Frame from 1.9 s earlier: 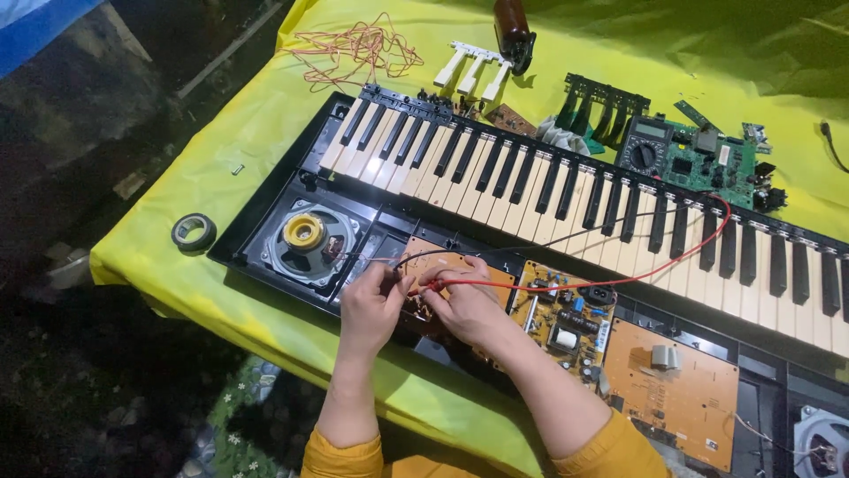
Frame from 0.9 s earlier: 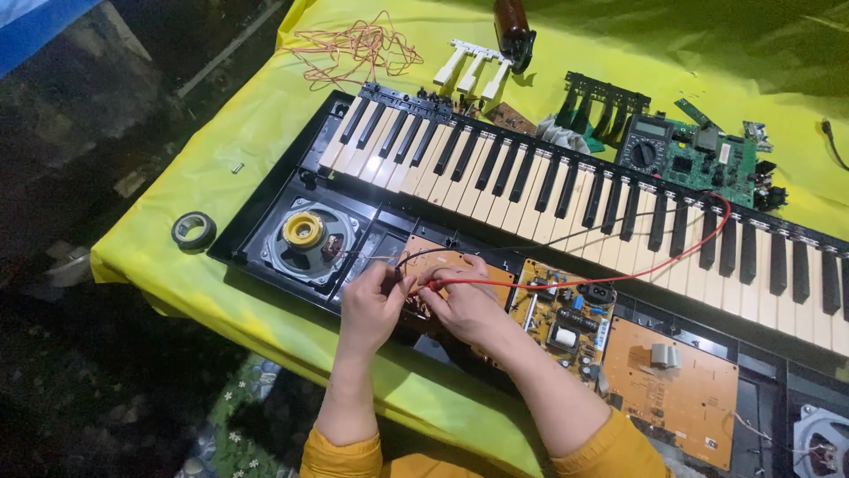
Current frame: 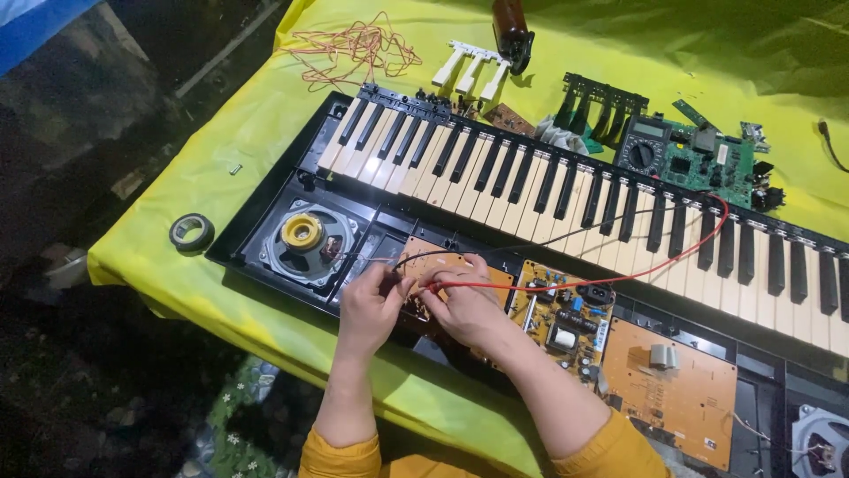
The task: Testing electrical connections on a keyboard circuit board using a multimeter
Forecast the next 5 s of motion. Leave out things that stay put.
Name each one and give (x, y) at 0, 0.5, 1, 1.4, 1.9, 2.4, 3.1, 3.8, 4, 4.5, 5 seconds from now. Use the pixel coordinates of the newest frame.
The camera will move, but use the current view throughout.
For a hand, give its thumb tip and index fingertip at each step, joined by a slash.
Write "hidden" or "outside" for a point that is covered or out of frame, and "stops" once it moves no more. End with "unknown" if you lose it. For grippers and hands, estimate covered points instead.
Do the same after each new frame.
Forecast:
black multimeter probe: (394, 272) (392, 275) (395, 273) (397, 274) (396, 273) (397, 274) (393, 273) (399, 291) stops

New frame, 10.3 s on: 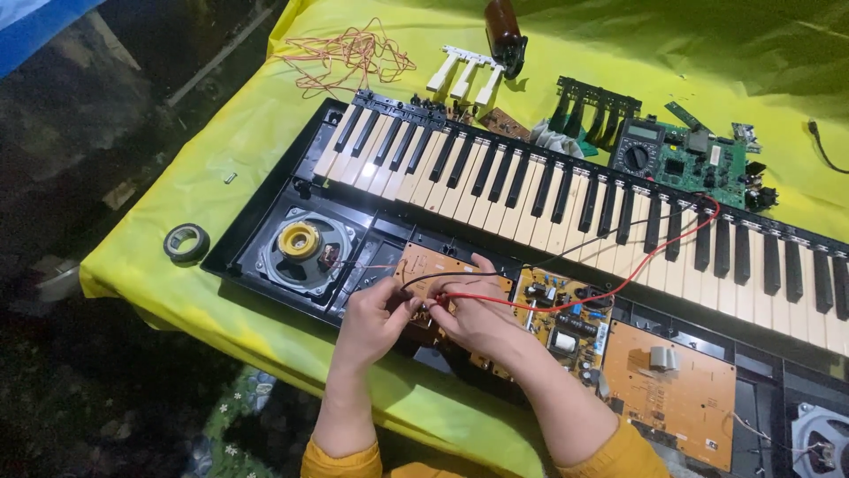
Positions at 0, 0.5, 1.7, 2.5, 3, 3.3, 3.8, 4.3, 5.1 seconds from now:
red multimeter probe: (440, 299) (455, 283) (454, 289) (453, 296) (438, 330) (440, 325) (436, 323) (430, 323) (427, 324)
black multimeter probe: (399, 293) (393, 290) (391, 293) (389, 317) (392, 329) (389, 329) (383, 327) stops
left hand: (418, 300)/(412, 302) (416, 297)/(412, 298) (416, 296)/(414, 293) (411, 312)/(402, 313) (407, 325)/(398, 325) (404, 327)/(397, 328) (399, 321)/(393, 322) (397, 317)/(387, 320) (395, 318)/(385, 317)
right hand: (430, 306)/(435, 305) (438, 293)/(441, 292) (436, 296)/(437, 295) (434, 305)/(435, 307) (416, 338)/(423, 335) (417, 334)/(424, 331) (419, 334)/(419, 327) stops

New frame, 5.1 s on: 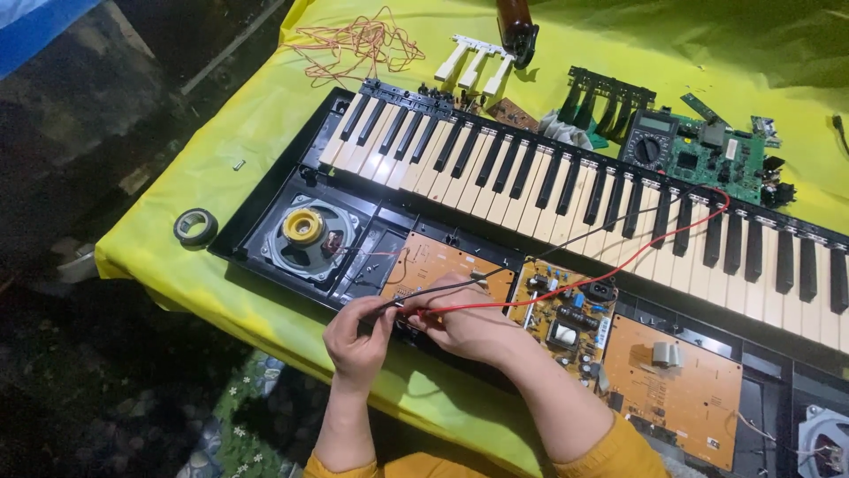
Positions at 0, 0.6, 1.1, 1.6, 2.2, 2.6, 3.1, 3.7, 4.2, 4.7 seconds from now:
left hand: (392, 305)/(382, 305) (395, 309)/(384, 306) (389, 307)/(380, 305) (393, 306)/(384, 306) (393, 306)/(383, 309) (394, 307)/(384, 310) (393, 308)/(385, 307) (407, 312)/(400, 314) (407, 308)/(398, 311) (401, 308)/(391, 313)
right hand: (413, 321)/(410, 315) (415, 322)/(419, 317) (409, 320)/(421, 315) (406, 323)/(413, 321) (404, 323)/(413, 320) (410, 316)/(418, 316) (409, 321)/(416, 317) (415, 323)/(428, 322) stops

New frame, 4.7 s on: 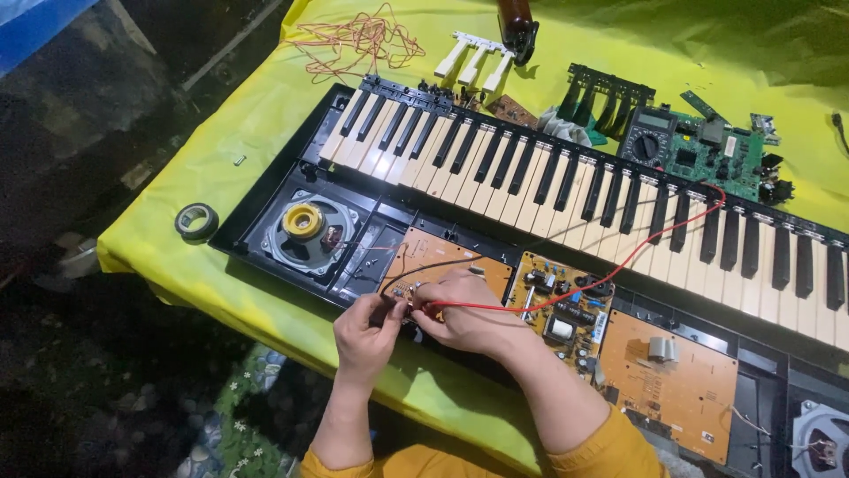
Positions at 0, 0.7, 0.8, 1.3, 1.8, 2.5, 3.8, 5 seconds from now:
red multimeter probe: (430, 307) (428, 307) (429, 303) (453, 281) (454, 281) (453, 285) (460, 280) (463, 272)
black multimeter probe: (382, 303) (388, 303) (390, 303) (411, 321) (417, 317) (418, 313) (419, 316) (420, 277)
left hand: (400, 302)/(391, 307) (406, 303)/(393, 309) (406, 303)/(393, 311) (434, 314)/(423, 314) (432, 311)/(423, 314) (430, 310)/(423, 307) (432, 309)/(425, 308) (435, 280)/(428, 280)
right hand: (413, 315)/(421, 315) (414, 316)/(422, 316) (418, 311)/(426, 312) (440, 288)/(444, 289) (440, 289)/(442, 287) (438, 288)/(445, 294) (443, 278)/(448, 284) (451, 276)/(454, 280)

